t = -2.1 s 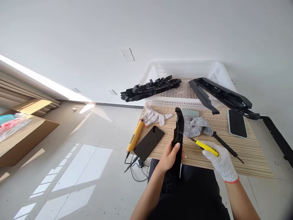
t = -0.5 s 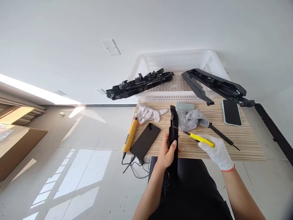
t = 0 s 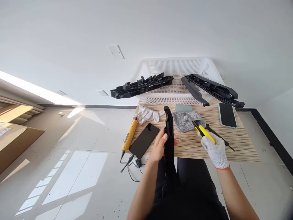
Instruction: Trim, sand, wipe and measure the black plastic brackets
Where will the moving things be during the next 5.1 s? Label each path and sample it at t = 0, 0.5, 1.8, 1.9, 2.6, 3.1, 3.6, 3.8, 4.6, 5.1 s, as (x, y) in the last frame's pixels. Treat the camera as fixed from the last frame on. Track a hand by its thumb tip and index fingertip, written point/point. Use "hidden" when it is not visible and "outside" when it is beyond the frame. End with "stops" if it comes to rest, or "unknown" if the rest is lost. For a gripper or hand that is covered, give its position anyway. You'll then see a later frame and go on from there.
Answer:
yellow utility knife: (203, 130) (200, 132) (191, 140) (195, 136) (194, 134) (197, 131) (197, 133) (196, 134) (194, 135) (194, 136)
left hand: (166, 134)/(171, 132) (169, 126)/(168, 122) (162, 136)/(171, 134) (163, 135)/(171, 134) (168, 136)/(171, 134) (171, 125)/(170, 122) (169, 129)/(169, 126) (169, 133)/(167, 126) (167, 137)/(170, 131) (167, 135)/(170, 134)
right hand: (203, 135)/(198, 133) (198, 137)/(196, 135) (191, 142)/(190, 140) (192, 141)/(191, 139) (195, 139)/(192, 138) (198, 136)/(199, 141) (197, 137)/(196, 138) (197, 137)/(195, 136) (195, 138)/(193, 136) (194, 138)/(193, 137)

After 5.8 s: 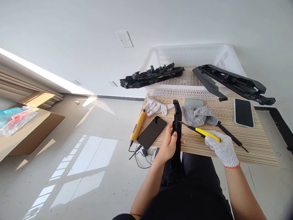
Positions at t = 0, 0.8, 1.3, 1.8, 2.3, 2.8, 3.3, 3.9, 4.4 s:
yellow utility knife: (203, 133) (202, 134) (203, 134) (203, 133) (202, 134) (201, 140) stops
left hand: (176, 130)/(180, 128) (177, 129)/(179, 128) (178, 126)/(179, 126) (176, 125)/(177, 125) (176, 126)/(176, 125) (175, 128)/(175, 126) (172, 129)/(172, 125) stops
right hand: (204, 135)/(201, 134) (204, 136)/(201, 134) (204, 136)/(201, 134) (204, 136)/(201, 134) (204, 137)/(201, 134) (203, 144)/(199, 139) stops

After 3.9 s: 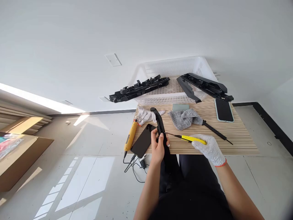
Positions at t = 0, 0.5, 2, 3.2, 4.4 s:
yellow utility knife: (189, 139) (188, 139) (189, 133) (190, 129) (190, 132)
left hand: (162, 133)/(161, 132) (162, 136)/(160, 131) (174, 139)/(167, 131) (172, 139)/(166, 130) (170, 137)/(164, 129)
right hand: (191, 141)/(188, 138) (190, 142)/(188, 139) (190, 134)/(196, 139) (191, 132)/(194, 128) (189, 134)/(192, 129)

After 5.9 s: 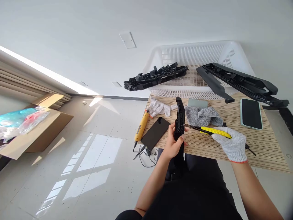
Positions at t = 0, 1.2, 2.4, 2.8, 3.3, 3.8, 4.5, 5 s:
yellow utility knife: (210, 130) (207, 128) (210, 126) hidden hidden hidden (209, 132) (203, 131)
left hand: (184, 134)/(179, 128) (179, 126)/(174, 119) (182, 106)/(179, 111) (180, 104)/(180, 111) (169, 112)/(176, 113) (187, 136)/(184, 131) (186, 136)/(184, 135) (183, 134)/(182, 132)

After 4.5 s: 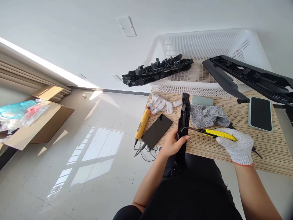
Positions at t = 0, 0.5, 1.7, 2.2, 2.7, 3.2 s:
long black plastic bracket: (182, 136) (180, 136) (178, 139) (179, 138) (180, 141) (179, 142)
yellow utility knife: (213, 133) (207, 131) (203, 133) (216, 116) (216, 117) (207, 126)
left hand: (189, 136)/(187, 135) (187, 134)/(185, 131) (189, 136)/(174, 119) (190, 135)/(180, 129) (180, 130)/(179, 124) (179, 129)/(177, 123)
right hand: (213, 136)/(215, 130) (204, 136)/(205, 128) (204, 135)/(206, 130) (209, 127)/(210, 124) (211, 127)/(214, 122) (205, 133)/(209, 127)

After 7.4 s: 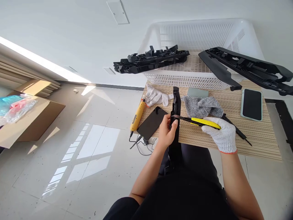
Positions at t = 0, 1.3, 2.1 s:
left hand: (176, 120)/(175, 119) (183, 126)/(179, 124) (178, 151)/(179, 151)
right hand: (199, 126)/(202, 119) (196, 129)/(196, 122) (196, 128)/(197, 122)

